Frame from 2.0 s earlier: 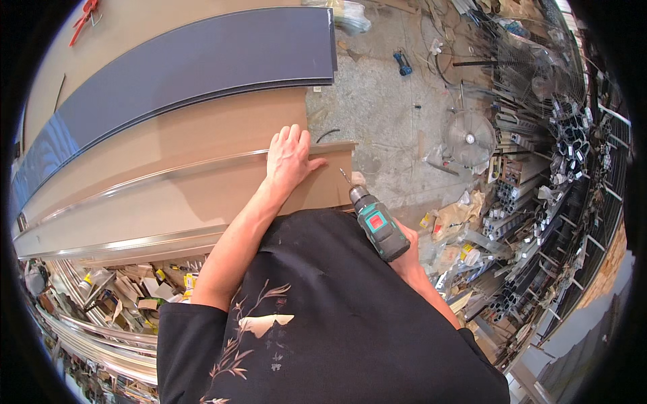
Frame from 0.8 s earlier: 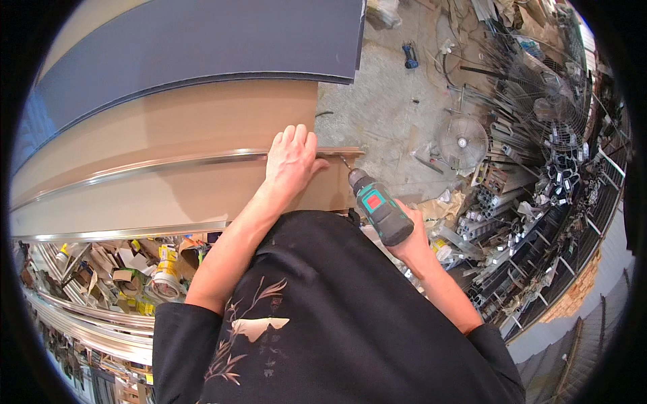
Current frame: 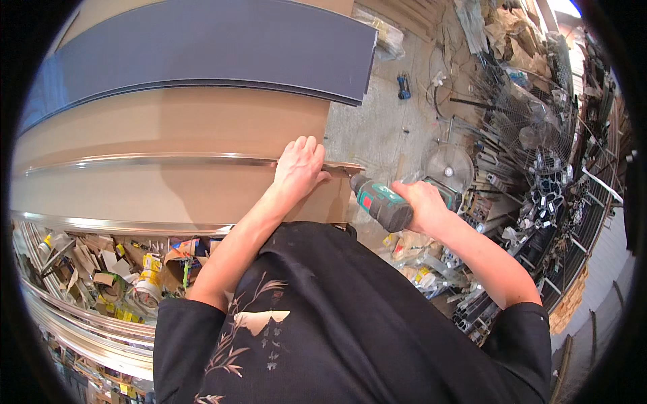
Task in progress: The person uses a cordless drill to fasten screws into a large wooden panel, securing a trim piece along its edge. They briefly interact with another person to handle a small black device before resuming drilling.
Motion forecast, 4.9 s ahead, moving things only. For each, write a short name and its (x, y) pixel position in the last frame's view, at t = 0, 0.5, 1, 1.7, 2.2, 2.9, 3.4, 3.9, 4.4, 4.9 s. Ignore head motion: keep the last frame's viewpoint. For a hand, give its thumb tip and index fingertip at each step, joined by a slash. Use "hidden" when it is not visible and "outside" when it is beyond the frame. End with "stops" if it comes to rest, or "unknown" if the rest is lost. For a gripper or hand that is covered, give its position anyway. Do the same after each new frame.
teal and black cordless drill: (386, 205) (393, 168) (375, 164) (327, 156) (313, 168) (231, 190) (161, 194) (176, 211) (192, 228) (209, 246)
long tan panel with metal trim: (172, 195) (81, 217) (60, 217) (106, 207) (58, 129) stops
left hand: (326, 178)/(315, 159) (331, 148)/(326, 143) (317, 140)/(311, 133) (263, 133)/(256, 128) (177, 163)/(172, 164) (49, 176)/(38, 185) (36, 165)/(27, 176) unknown
right hand: (397, 218)/(397, 197) (396, 183)/(400, 173) (378, 185)/(385, 172) (329, 182)/(339, 164) (326, 183)/(322, 169) (238, 215)/(252, 195) (164, 207)/(172, 191) (107, 184)/(113, 163) (114, 188)/(116, 167) (214, 256)/(213, 247)

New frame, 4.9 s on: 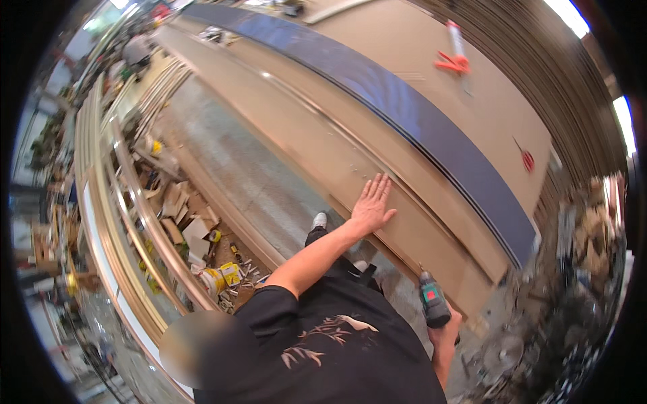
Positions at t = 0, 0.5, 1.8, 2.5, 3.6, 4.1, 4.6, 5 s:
teal and black cordless drill: (433, 301) (422, 332) (434, 346) (436, 355) (448, 350) (451, 349) (460, 349) (459, 354)
small silver screw: hidden hidden hidden (434, 302) (457, 311) (458, 312) (458, 314) (456, 318)
left hand: (394, 211)/(388, 180) (389, 208)/(398, 196) (415, 238)/(417, 233) (436, 296)/(436, 300) (443, 310)/(463, 279) (444, 312)/(463, 281) unknown
right hand: (431, 309)/(435, 304) (416, 338)/(424, 333) (430, 353)/(440, 344) (432, 360)/(446, 346) (441, 359)/(452, 349) (446, 356)/(455, 349) (458, 357)/(463, 352) (461, 359)/(468, 352)

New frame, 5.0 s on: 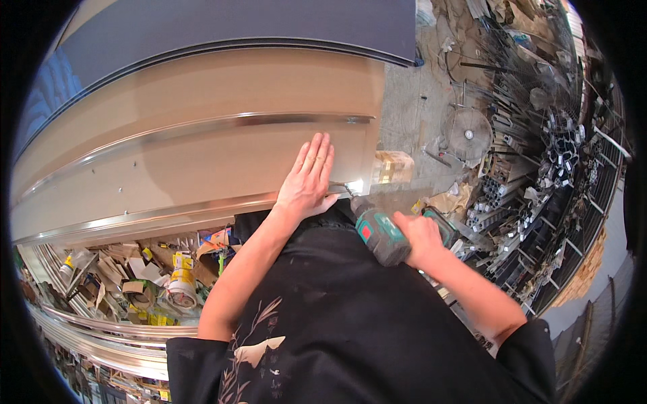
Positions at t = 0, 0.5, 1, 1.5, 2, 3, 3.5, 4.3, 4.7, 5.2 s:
teal and black cordless drill: (381, 234) (381, 219) (385, 218) (386, 203) (410, 190) (245, 161) (217, 162) (195, 213) (188, 219) (186, 209)
small silver screw: hidden hidden hidden hidden hidden (191, 124) (170, 120) (173, 154) (154, 157) (147, 148)
left hand: (334, 195)/(329, 144) (335, 187)/(328, 138) (336, 186)/(330, 137) (336, 181)/(330, 134) (330, 174)/(323, 131) (172, 126)/(174, 128) (153, 130)/(159, 145) (154, 151)/(169, 163) (148, 151)/(132, 131) (160, 158)/(142, 140)
right hand: (388, 242)/(394, 224) (388, 231)/(395, 214) (391, 228)/(397, 212) (397, 218)/(399, 199) (406, 214)/(414, 196) (235, 177)/(235, 153) (199, 165)/(200, 149) (202, 220)/(195, 201) (193, 233)/(191, 212) (193, 225)/(186, 204)

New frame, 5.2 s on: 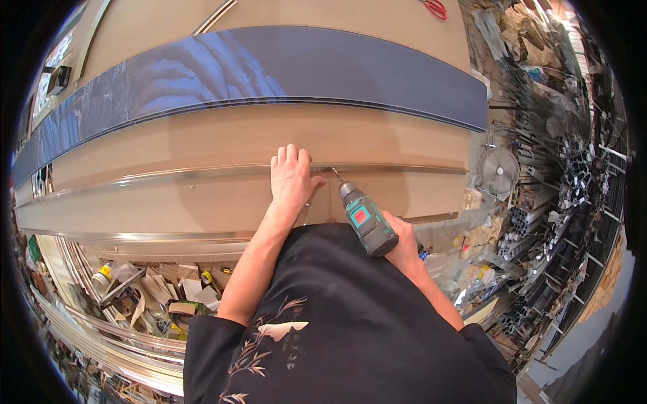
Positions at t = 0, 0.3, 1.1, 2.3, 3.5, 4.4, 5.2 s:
teal and black cordless drill: (368, 221) (368, 221) (386, 223) (376, 233) (371, 266) (366, 272) (368, 266)
small silver screw: hidden hidden hidden (286, 176) (336, 211) (333, 226) hidden
left hand: (320, 180)/(307, 162) (323, 181)/(311, 163) (330, 189)/(319, 174) (287, 177)/(285, 174) (322, 233)/(319, 188) (327, 232)/(327, 189) (328, 232)/(331, 189)
right hand: (371, 234)/(373, 217) (373, 230)/(374, 217) (392, 231)/(397, 216) (374, 245)/(376, 227) (364, 277)/(369, 261) (367, 285)/(371, 266) (380, 274)/(382, 259)

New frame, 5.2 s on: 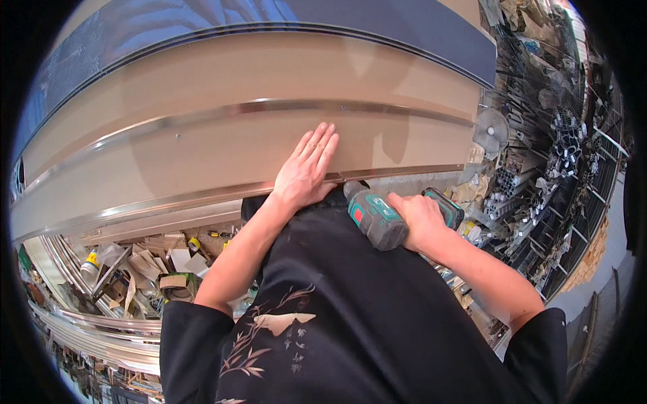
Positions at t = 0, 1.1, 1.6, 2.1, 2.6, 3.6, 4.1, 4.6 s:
teal and black cordless drill: (378, 217) (363, 198) (384, 198) (202, 238) (185, 263) (181, 209) (175, 200) (182, 204)
small silver screw: (314, 148) (314, 148) (301, 139) (142, 186) (116, 199) (123, 145) (124, 142) (138, 145)
left hand: (330, 180)/(334, 132) (315, 155)/(305, 114) (295, 124)/(293, 123) (154, 162)/(164, 166) (137, 177)/(143, 184) (149, 158)/(135, 131) (156, 162)/(140, 139) (155, 164)/(140, 142)
right hand: (391, 226)/(392, 209) (389, 199)/(382, 185) (385, 210)/(384, 193) (215, 252)/(202, 221) (188, 271)/(179, 238) (184, 219)/(178, 194) (179, 212)/(174, 192) (179, 213)/(188, 199)

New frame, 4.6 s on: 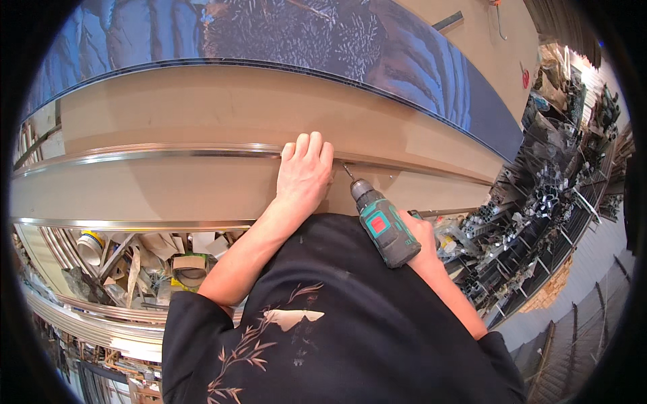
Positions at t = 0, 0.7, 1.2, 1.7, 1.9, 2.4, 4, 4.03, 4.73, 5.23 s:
teal and black cordless drill: (384, 226) (374, 222) (362, 228) (370, 268) (368, 269) (370, 271) (355, 259) (355, 259) (357, 247) (380, 266)
small silver screw: (392, 177) (392, 177) (392, 177) (384, 175) (381, 174) (358, 223) (326, 215) (327, 216) hidden hidden
left hand: (323, 177)/(323, 155) (324, 179)/(324, 158) (313, 164)/(317, 135) (372, 164)/(376, 156) (374, 165)/(369, 163) (349, 202)/(348, 208) (317, 211)/(321, 173) (316, 210)/(321, 174) (322, 210)/(325, 172) (315, 199)/(315, 163)
right hand: (383, 233)/(391, 224) (381, 235)/(390, 212) (376, 242)/(381, 220) (362, 282)/(375, 264) (362, 279)/(376, 260) (362, 277)/(372, 262) (358, 270)/(365, 256) (359, 270)/(366, 256) (363, 261)/(370, 243) (381, 274)/(384, 260)

